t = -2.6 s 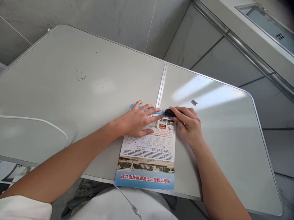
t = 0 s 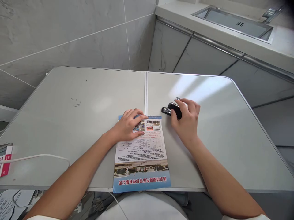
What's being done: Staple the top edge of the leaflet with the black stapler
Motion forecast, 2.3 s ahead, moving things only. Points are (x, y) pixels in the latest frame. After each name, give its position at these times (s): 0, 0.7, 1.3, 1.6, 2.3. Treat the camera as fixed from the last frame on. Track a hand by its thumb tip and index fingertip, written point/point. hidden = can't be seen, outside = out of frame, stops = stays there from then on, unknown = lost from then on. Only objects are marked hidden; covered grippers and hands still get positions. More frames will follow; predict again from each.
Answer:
left hand: (143, 131)/(148, 119) (143, 124)/(143, 118) (145, 125)/(145, 121) stops
right hand: (176, 110)/(173, 103) (148, 124)/(151, 116) (148, 124)/(149, 117) (148, 123)/(150, 117) (149, 121)/(149, 118)

